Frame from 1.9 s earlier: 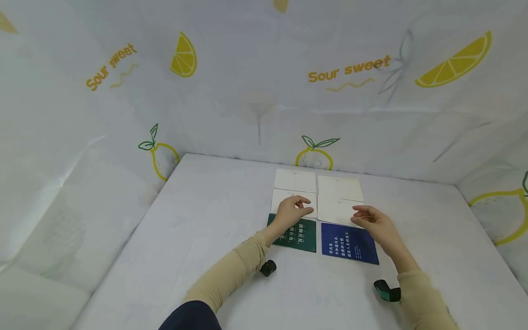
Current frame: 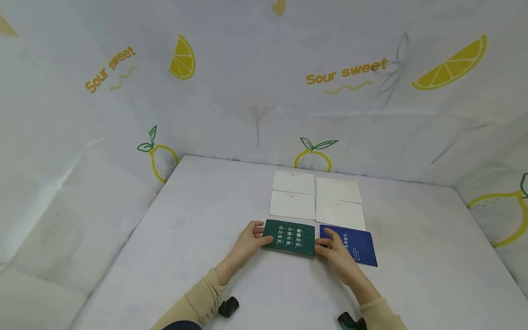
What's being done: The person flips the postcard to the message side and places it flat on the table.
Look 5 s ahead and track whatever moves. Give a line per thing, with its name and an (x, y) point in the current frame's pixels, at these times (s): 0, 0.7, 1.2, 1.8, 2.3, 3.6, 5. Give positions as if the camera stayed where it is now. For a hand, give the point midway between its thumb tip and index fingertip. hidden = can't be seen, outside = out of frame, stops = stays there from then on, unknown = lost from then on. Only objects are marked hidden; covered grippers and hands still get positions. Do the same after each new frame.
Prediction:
left hand: (274, 232) (273, 231) (273, 229) (273, 226) (271, 226) (274, 233) (296, 231)

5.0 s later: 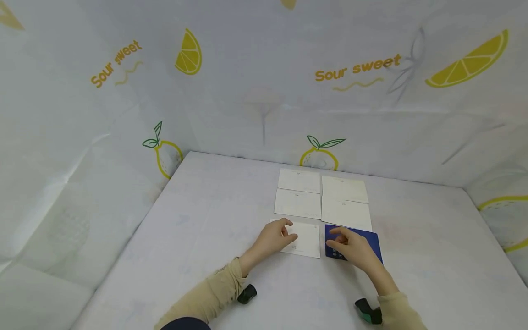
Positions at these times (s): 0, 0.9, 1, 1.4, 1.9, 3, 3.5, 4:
blue postcard with white back: (360, 237) (354, 246) (355, 246) (354, 246) (356, 245) (355, 241) (358, 236) (362, 237)
left hand: (301, 231) (346, 248) (347, 249) (348, 249) (341, 243) (334, 235) (336, 230) (338, 229)
right hand: (335, 239) (379, 247) (382, 249) (384, 251) (388, 252) (391, 247) (397, 242) (405, 245)

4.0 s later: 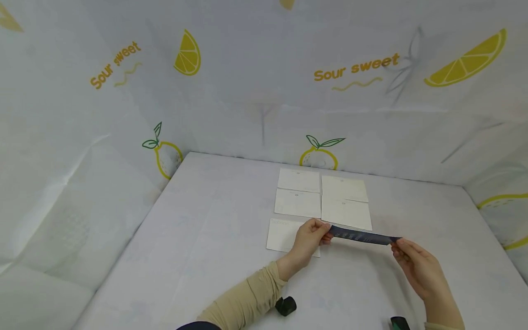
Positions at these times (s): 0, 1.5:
blue postcard with white back: (361, 237) (358, 249)
left hand: (337, 229) (342, 245)
right hand: (404, 244) (388, 252)

